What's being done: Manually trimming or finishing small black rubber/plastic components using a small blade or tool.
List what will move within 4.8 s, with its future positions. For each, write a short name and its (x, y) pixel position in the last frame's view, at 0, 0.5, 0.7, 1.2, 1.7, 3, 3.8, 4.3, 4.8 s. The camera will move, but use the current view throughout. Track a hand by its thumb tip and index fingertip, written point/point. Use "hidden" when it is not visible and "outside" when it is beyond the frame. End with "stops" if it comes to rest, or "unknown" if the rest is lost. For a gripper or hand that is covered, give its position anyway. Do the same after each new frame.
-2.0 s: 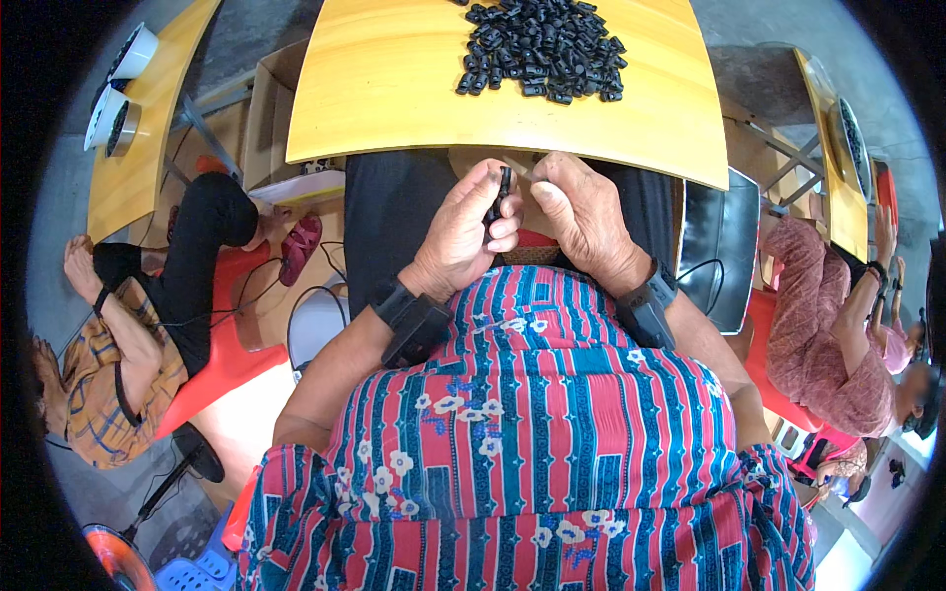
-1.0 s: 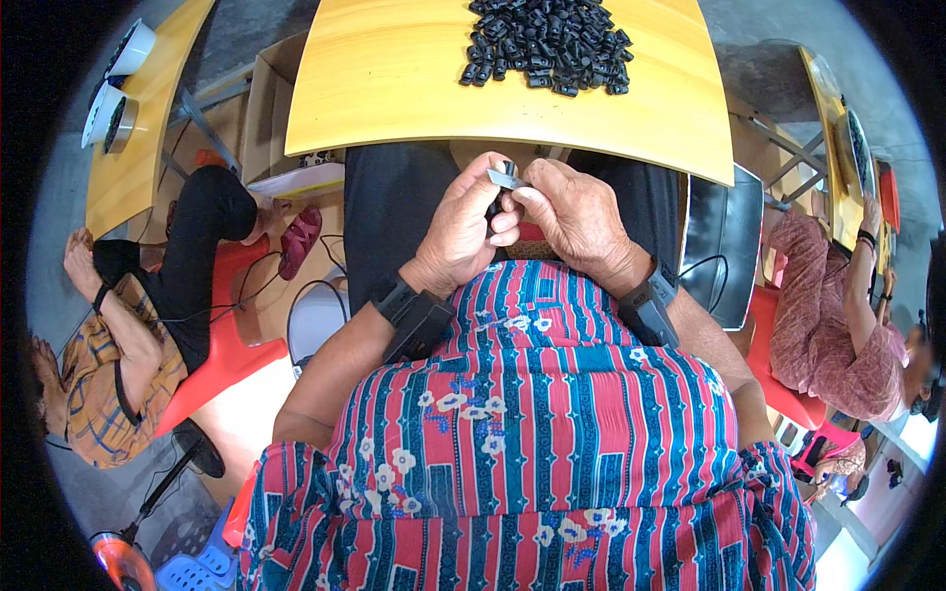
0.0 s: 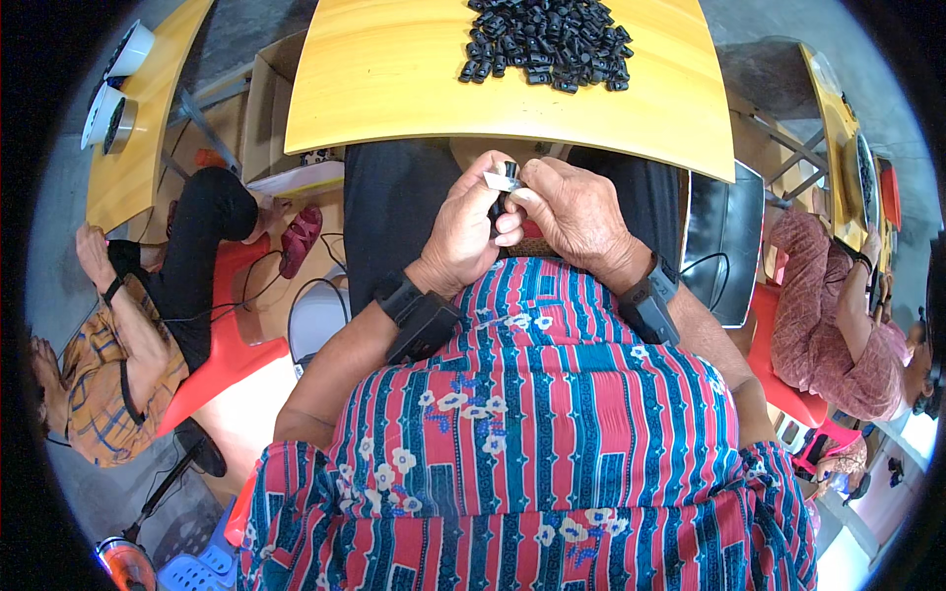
small knife with green handle: (507, 183) (509, 176) (506, 185) (515, 165) (508, 185) (517, 191) (522, 164) (511, 168) (502, 173)
bunch of small black plastic parts: (501, 197) (503, 197) (502, 198) (505, 196) (502, 198) (492, 201) (490, 177) (490, 185) (492, 187)
left hand: (500, 172)/(510, 175) (500, 168)/(513, 179) (497, 167)/(511, 177) (502, 168)/(516, 178) (500, 170)/(511, 179) (484, 154)/(508, 165) (480, 152)/(499, 163) (486, 156)/(499, 168) unknown
right hand: (519, 196)/(529, 188) (522, 190)/(534, 187) (518, 197)/(531, 193) (524, 184)/(536, 186) (520, 195)/(531, 192) (512, 207)/(505, 156) (516, 180)/(523, 154) unknown

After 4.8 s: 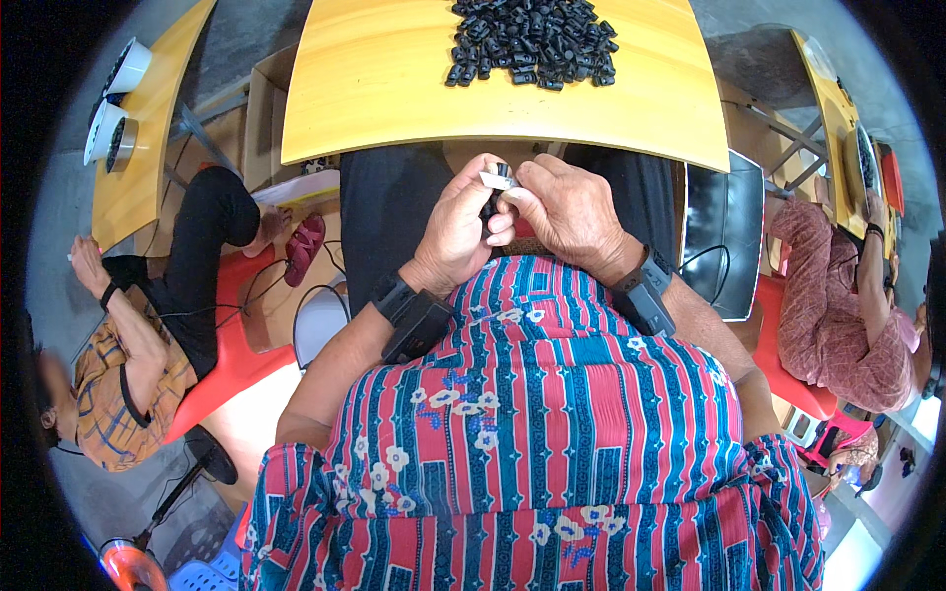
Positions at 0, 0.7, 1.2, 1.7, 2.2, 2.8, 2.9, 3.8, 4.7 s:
small knife with green handle: (501, 182) (499, 187) (538, 142) hidden hidden (687, 97) (659, 108) (535, 77) (463, 124)
bunch of small black plastic parts: (491, 197) (493, 199) (498, 199) (572, 204) hidden hidden hidden hidden hidden
right hand: (509, 196)/(525, 188) (510, 198)/(519, 184) (545, 157)/(553, 164) (757, 165)/(729, 172) (804, 207)/(774, 207) (680, 109)/(664, 124) (631, 96)/(627, 98) (537, 92)/(545, 79) (480, 156)/(495, 124)

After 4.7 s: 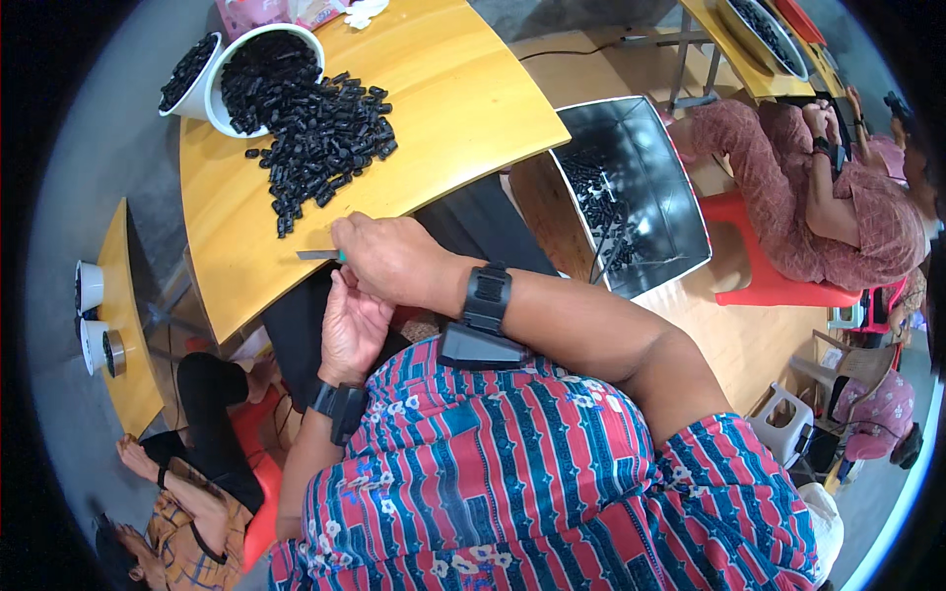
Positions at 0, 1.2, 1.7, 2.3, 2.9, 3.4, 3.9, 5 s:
small knife with green handle: (328, 254) (389, 240) (385, 254) (391, 255) (386, 245) (390, 252) (361, 286) (364, 281)
left hand: (338, 271)/(358, 259) (356, 271)/(361, 259) (354, 267)/(364, 264) (357, 267)/(364, 266) (359, 271)/(379, 253) (355, 268)/(380, 248) (350, 272)/(357, 276) (356, 273)/(366, 272)
right hand: (354, 270)/(352, 239) (378, 283)/(380, 267) (377, 282)/(371, 262) (378, 288)/(361, 255) (373, 283)/(361, 260) (375, 290)/(362, 260) (370, 294)/(383, 277) (374, 286)/(388, 277)

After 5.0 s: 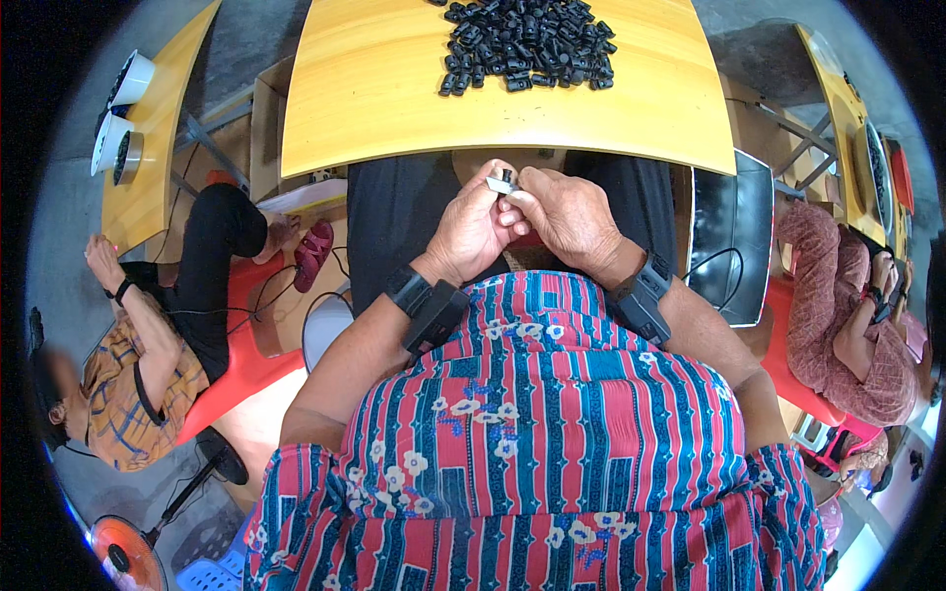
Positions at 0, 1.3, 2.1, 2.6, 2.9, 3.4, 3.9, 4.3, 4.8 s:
small knife with green handle: (503, 186) (502, 188) (502, 187) (502, 185) (546, 156) (506, 207) (510, 199) (546, 173) (537, 84)
small black plastic part: (506, 177) (509, 179) (509, 179) (510, 179) (502, 177) (490, 166) (492, 169) (492, 174) (497, 180)
small black plastic part: hidden hidden hidden hidden (541, 80) (541, 80) (541, 80) (541, 80) (522, 88)
left hand: (501, 175)/(513, 179) (501, 173)/(514, 183) (502, 174)/(515, 185) (504, 175)/(513, 184) (490, 165)/(506, 179) (477, 164)/(492, 169) (487, 167)/(504, 171) (477, 160)/(491, 172) (488, 162)/(513, 168)
right hand: (515, 197)/(527, 195) (516, 198)/(524, 191) (515, 194)/(528, 197) (517, 196)/(521, 189) (536, 175)/(533, 176) (507, 223)/(495, 174) (511, 216)/(502, 168) (530, 183)/(523, 154) (535, 98)/(537, 83)

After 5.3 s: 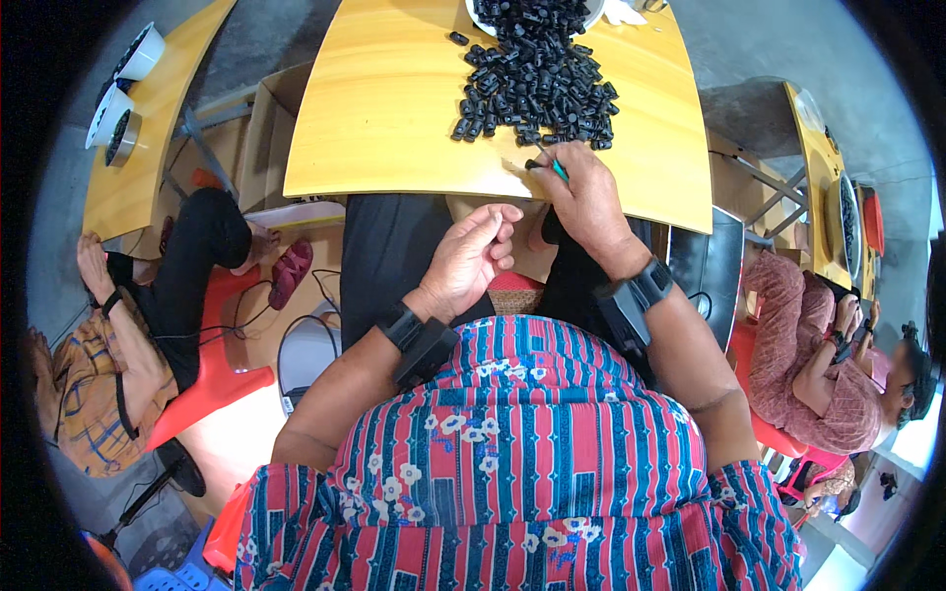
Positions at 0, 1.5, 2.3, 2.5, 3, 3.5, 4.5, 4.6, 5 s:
small knife with green handle: (554, 163) (530, 203) (544, 204) (542, 204) (538, 208) (531, 209) (494, 225) stops
small black plastic part: (534, 164) (504, 224) (511, 225) (513, 225) (513, 217) (505, 224) (495, 211) stops
left hand: (495, 210)/(514, 216) (497, 211)/(524, 209) (498, 212)/(521, 225) (500, 217)/(520, 230) (502, 220)/(524, 212) (495, 214)/(518, 213) (485, 210)/(493, 224) stops
right hand: (542, 172)/(548, 162) (510, 219)/(502, 213) (522, 220)/(505, 211) (525, 226)/(506, 219) (514, 230)/(503, 211) (511, 227)/(498, 212) (503, 236)/(513, 237) stops

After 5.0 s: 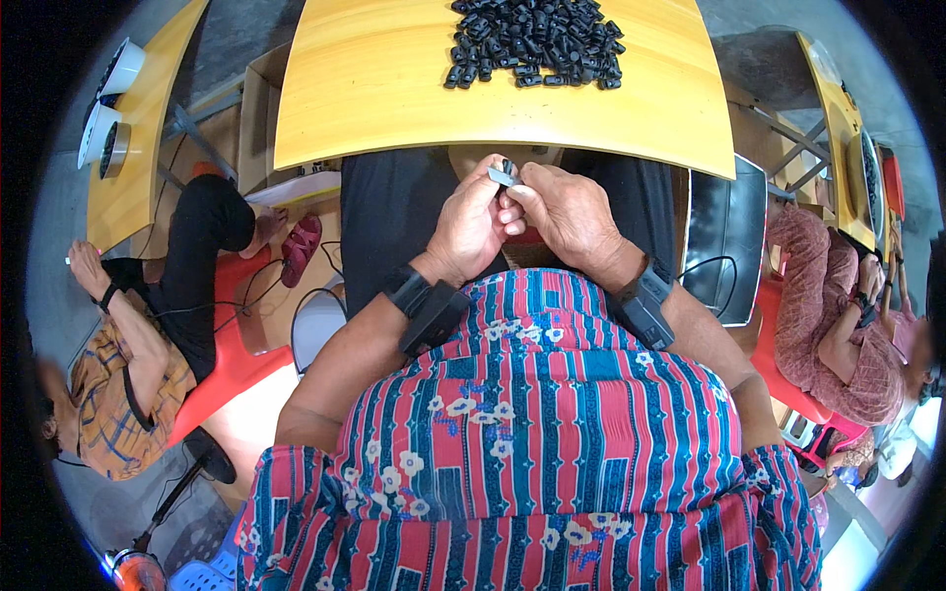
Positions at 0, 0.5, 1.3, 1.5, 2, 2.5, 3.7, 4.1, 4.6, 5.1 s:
small knife with green handle: (504, 177) (499, 176) (517, 189) (513, 196) (506, 177) (506, 176) (502, 176) (531, 146) (532, 169) (547, 77)
small black plastic part: (507, 167) (505, 167) (492, 169) (492, 159) (499, 161) (502, 162) (500, 164) (501, 169) (503, 192) hidden
right hand: (515, 191)/(527, 192) (512, 190)/(523, 193) (511, 197)/(504, 160) (514, 204)/(503, 164) (515, 190)/(528, 185) (513, 190)/(529, 183) (512, 187)/(525, 184) (528, 165)/(531, 153) (514, 180)/(509, 155) (543, 94)/(544, 82)

